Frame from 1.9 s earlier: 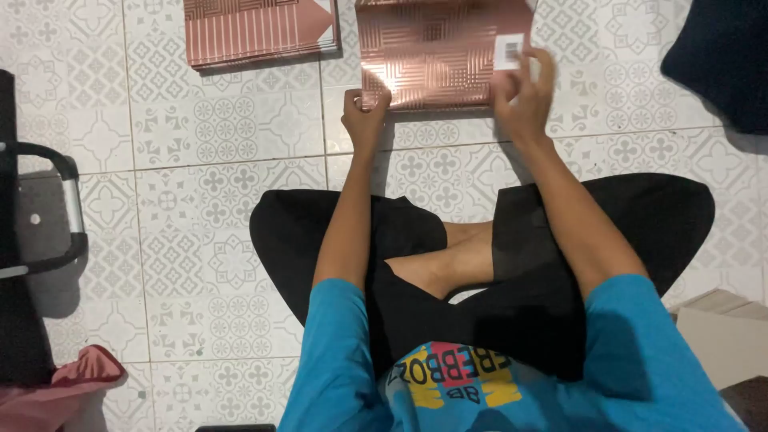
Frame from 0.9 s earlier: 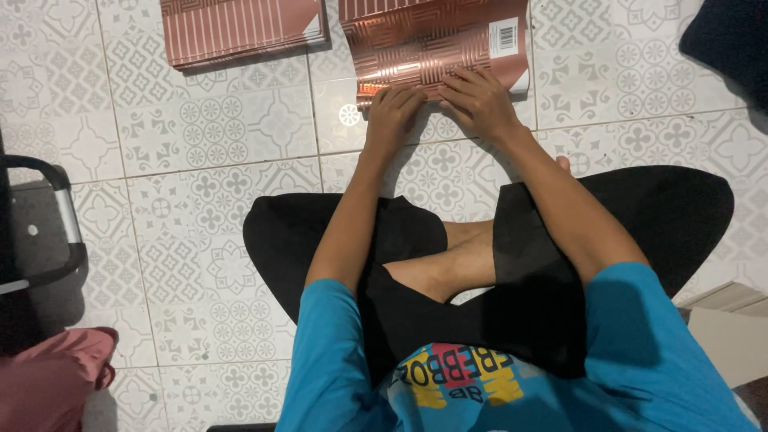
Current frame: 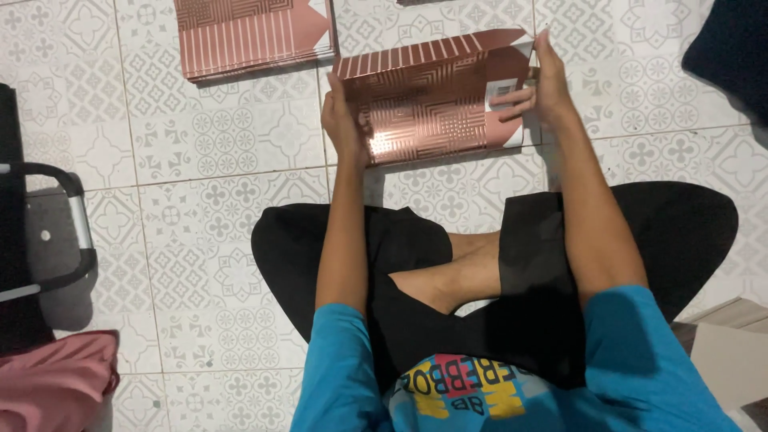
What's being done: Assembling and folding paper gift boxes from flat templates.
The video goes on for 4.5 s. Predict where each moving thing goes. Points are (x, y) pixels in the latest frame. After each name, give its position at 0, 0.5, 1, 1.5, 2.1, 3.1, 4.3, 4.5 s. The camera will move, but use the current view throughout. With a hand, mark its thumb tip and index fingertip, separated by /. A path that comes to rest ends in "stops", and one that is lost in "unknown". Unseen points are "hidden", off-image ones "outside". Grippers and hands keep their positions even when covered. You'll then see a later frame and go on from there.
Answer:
pink patterned paper box template: (434, 98) (440, 107) (444, 41) (444, 46) (439, 56) (444, 65) stops
left hand: (329, 77)/(353, 96) (334, 99)/(339, 95) (351, 97)/(336, 85) (374, 92)/(371, 91) (380, 100)/(379, 108) (437, 131)/(441, 121) (459, 165)/(446, 112) (461, 148)/(442, 123)
right hand: (547, 35)/(532, 39) (578, 32)/(557, 49) (538, 79)/(551, 56) (524, 57)/(526, 62) (446, 109)/(443, 89) (460, 130)/(449, 117) (509, 118)/(521, 118) (450, 128)/(440, 110)

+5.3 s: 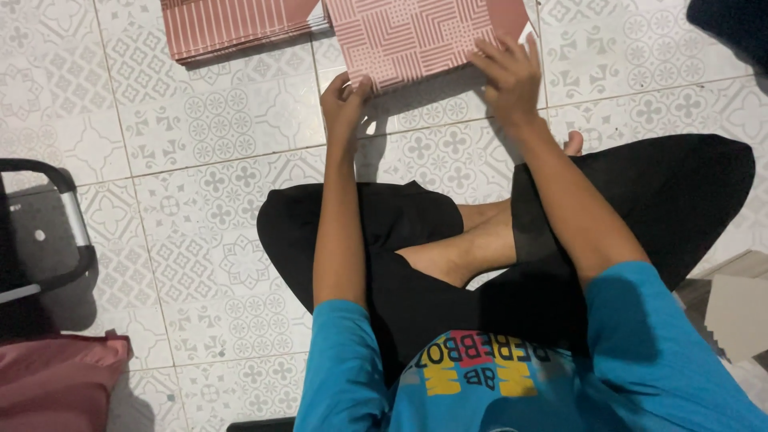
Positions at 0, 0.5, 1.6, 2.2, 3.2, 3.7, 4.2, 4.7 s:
pink patterned paper box template: (426, 36) (461, 48) (454, 54) (454, 51) (452, 47) (449, 44) (453, 63) (458, 73)
left hand: (366, 83)/(362, 73) (400, 100)/(397, 86) (388, 104)/(369, 96) (380, 108)/(375, 117) (383, 97)/(382, 86) (424, 116)/(424, 97) (439, 135)/(444, 130) (460, 150)/(450, 133)
right hand: (486, 73)/(468, 54) (470, 91)/(462, 84) (414, 108)/(435, 64) (413, 108)/(399, 85) (441, 115)/(429, 100) (460, 115)/(457, 100) (457, 132)/(461, 130) (465, 61)/(452, 21)

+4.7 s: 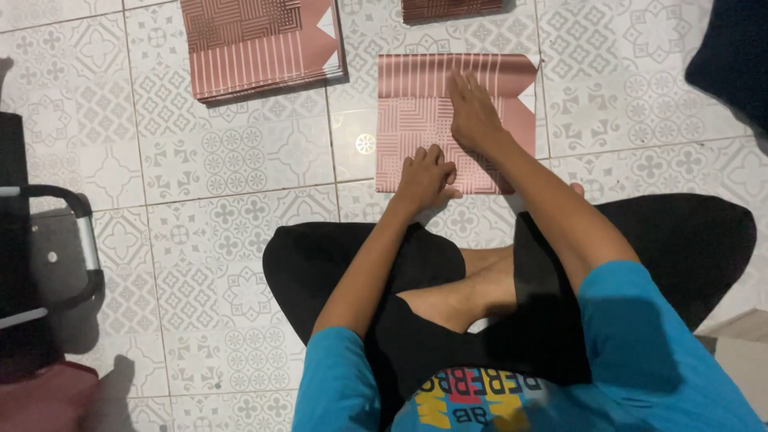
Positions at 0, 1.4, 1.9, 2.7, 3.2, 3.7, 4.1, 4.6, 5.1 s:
pink patterned paper box template: (456, 122) (420, 126) (417, 120) (417, 122) (418, 124) (424, 126) (433, 128) (429, 124) (440, 128)
left hand: (457, 194)/(447, 178) (466, 144)/(449, 107) (466, 144)/(453, 105) (465, 138)/(450, 100) (469, 141)/(454, 105) (378, 151)/(354, 134) (379, 141)/(374, 137) (362, 150)/(381, 142) (402, 149)/(396, 137)
right hand: (463, 112)/(451, 76) (475, 153)/(482, 133) (470, 106)/(476, 79) (486, 122)/(482, 62) (497, 204)/(478, 146) (492, 194)/(482, 149) (499, 136)/(496, 124) (510, 127)/(512, 110) (493, 128)/(489, 122)

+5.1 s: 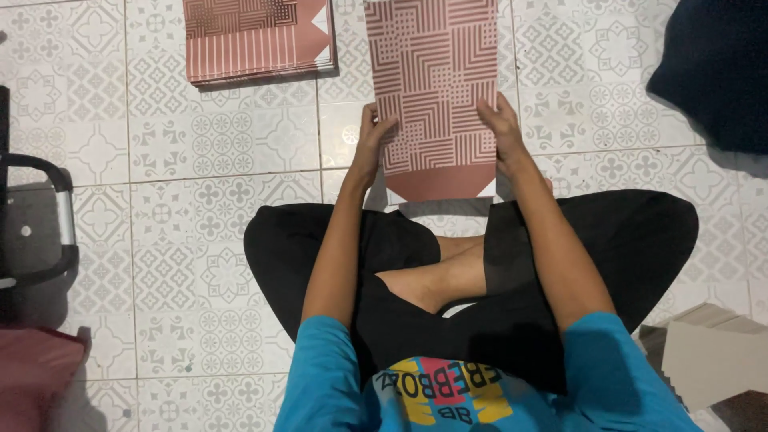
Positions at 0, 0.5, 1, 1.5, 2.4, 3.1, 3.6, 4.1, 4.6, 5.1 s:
pink patterned paper box template: (434, 98) (436, 100) (434, 99) (437, 105) (444, 104) (446, 108) (449, 110) (451, 115) stops
left hand: (399, 114)/(394, 107) (393, 112)/(376, 101) (388, 113)/(383, 110) (406, 125)/(389, 108) (402, 125)/(401, 125) (411, 129)/(408, 123) (413, 133)/(406, 106) (415, 139)/(408, 110) (413, 142)/(410, 106) (413, 129)/(409, 109)
right hand: (482, 99)/(479, 98) (474, 99)/(492, 91) (481, 103)/(482, 94) (471, 113)/(479, 93) (481, 115)/(483, 100) (419, 141)/(415, 120) (418, 137)/(419, 110) (420, 132)/(416, 106) (422, 95)/(410, 61) (419, 122)/(409, 97)

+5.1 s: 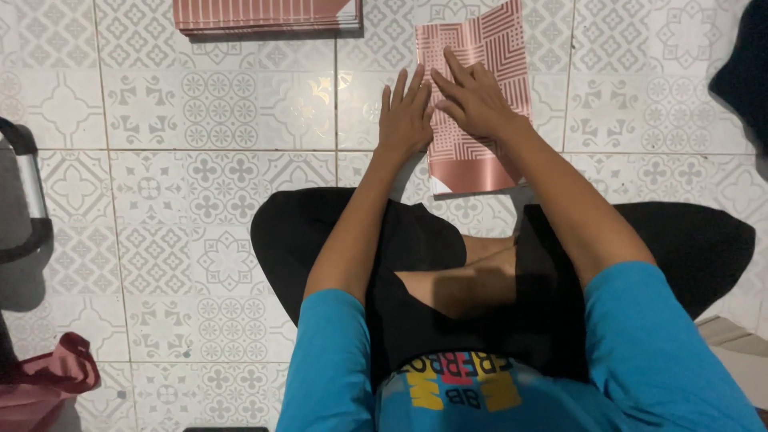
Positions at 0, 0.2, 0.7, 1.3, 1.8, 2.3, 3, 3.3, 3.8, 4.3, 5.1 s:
pink patterned paper box template: (475, 101) (474, 102) (466, 93) (459, 88) (440, 91) (440, 96) (440, 106) (444, 102) (440, 93) (446, 87) (443, 92)
left hand: (430, 109)/(426, 83) (432, 106)/(428, 81) (429, 104)/(427, 74) (487, 149)/(482, 112) (477, 136)/(475, 104) (473, 138)/(475, 104) (470, 135)/(466, 96) (469, 130)/(470, 94) (469, 129)/(469, 94) (445, 112)/(424, 76) (422, 91)/(402, 51)
right hand: (439, 103)/(431, 72) (450, 140)/(440, 101) (456, 194)/(444, 147) (501, 143)/(503, 115) (474, 153)/(480, 127) (476, 137)/(482, 99) (472, 56)/(483, 21) (480, 119)/(472, 81) (477, 204)/(468, 171) (486, 170)/(491, 149) (517, 97)/(528, 71)

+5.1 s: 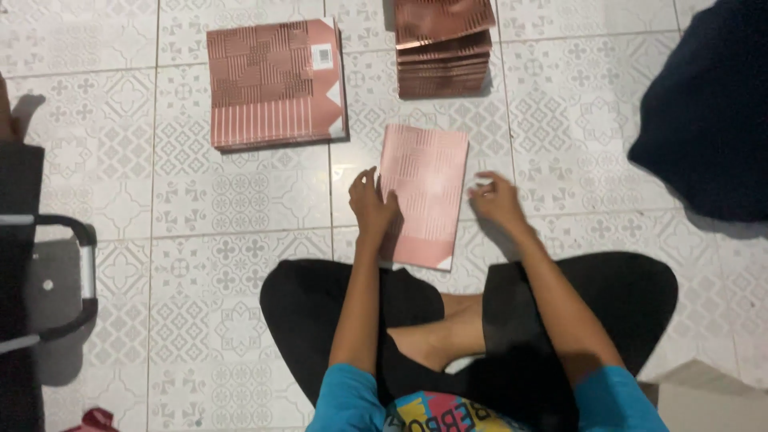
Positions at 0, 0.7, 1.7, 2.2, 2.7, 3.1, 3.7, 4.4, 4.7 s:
folded shiny copper paper box: hidden outside outside outside (446, 19) (440, 38) (440, 41) (507, 50) (505, 38)
stack of folded copper paper boxes: (443, 48) (443, 48) (443, 48) (443, 48) (443, 48) (440, 73) (440, 64) (503, 76) (500, 66)
left hand: (393, 195)/(376, 169) (391, 24)/outside outside outside (405, 66)/(416, 56) (427, 113)/(417, 78) (438, 91)/(414, 85) (489, 92)/(480, 92) (486, 84)/(489, 63)
right hand: (470, 194)/(476, 175) outside outside outside (470, 78)/(486, 70) (465, 111)/(463, 63) (456, 116)/(458, 73) (514, 101)/(528, 77) (530, 66)/(540, 58)

